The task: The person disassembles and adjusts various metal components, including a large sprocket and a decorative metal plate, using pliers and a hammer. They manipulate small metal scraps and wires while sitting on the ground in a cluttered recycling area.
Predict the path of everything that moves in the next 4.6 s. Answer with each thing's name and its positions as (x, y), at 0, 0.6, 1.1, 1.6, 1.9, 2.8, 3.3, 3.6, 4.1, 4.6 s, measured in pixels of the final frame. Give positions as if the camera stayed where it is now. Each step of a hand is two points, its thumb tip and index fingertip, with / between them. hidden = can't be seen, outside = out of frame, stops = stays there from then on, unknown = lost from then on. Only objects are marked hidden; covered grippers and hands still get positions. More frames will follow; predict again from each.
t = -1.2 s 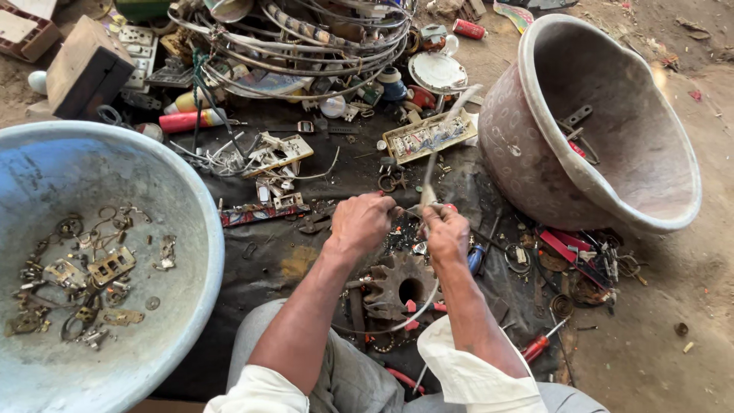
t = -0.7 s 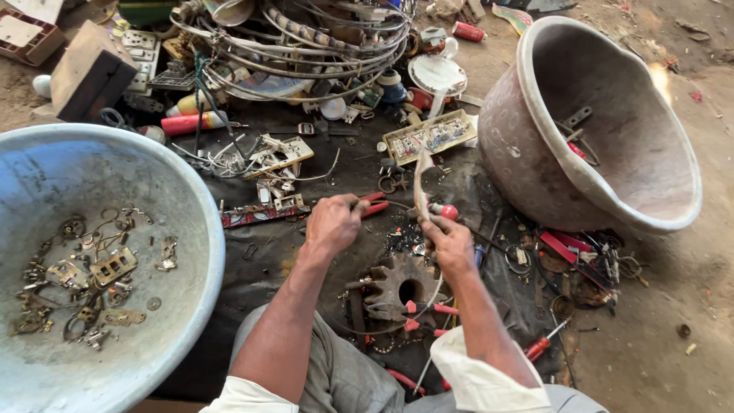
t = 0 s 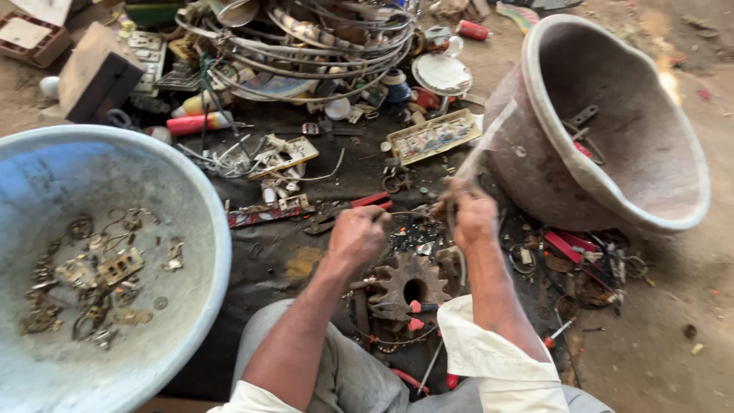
white cable: (459, 189) (415, 203) (542, 168) (425, 244) (425, 244) (404, 244) (407, 261) (421, 234) (359, 236) (318, 206)
thin dark wire: (407, 212) (391, 186) (377, 163) (411, 178) hidden hidden hidden hidden hidden hidden
white insulation strip: hidden hidden hidden hidden hidden hidden hidden hidden (509, 207) (481, 236)
left hand: (378, 216)/(388, 214) (405, 217)/(398, 223) (339, 183)/(345, 193) (349, 193)/(353, 206) (321, 177)/(321, 181) (353, 172)/(368, 177) (356, 183)/(377, 184) (425, 238)/(429, 239) (362, 187)/(364, 193) (304, 157)/(322, 166)
right hand: (453, 184)/(444, 184) (426, 206)/(422, 206) (526, 215)/(519, 211) (483, 248)/(471, 235) (559, 167)/(539, 175) (415, 268)/(410, 262) (425, 290)/(418, 286) (428, 238)/(424, 234) (538, 230)/(536, 235) (504, 263)/(502, 256)

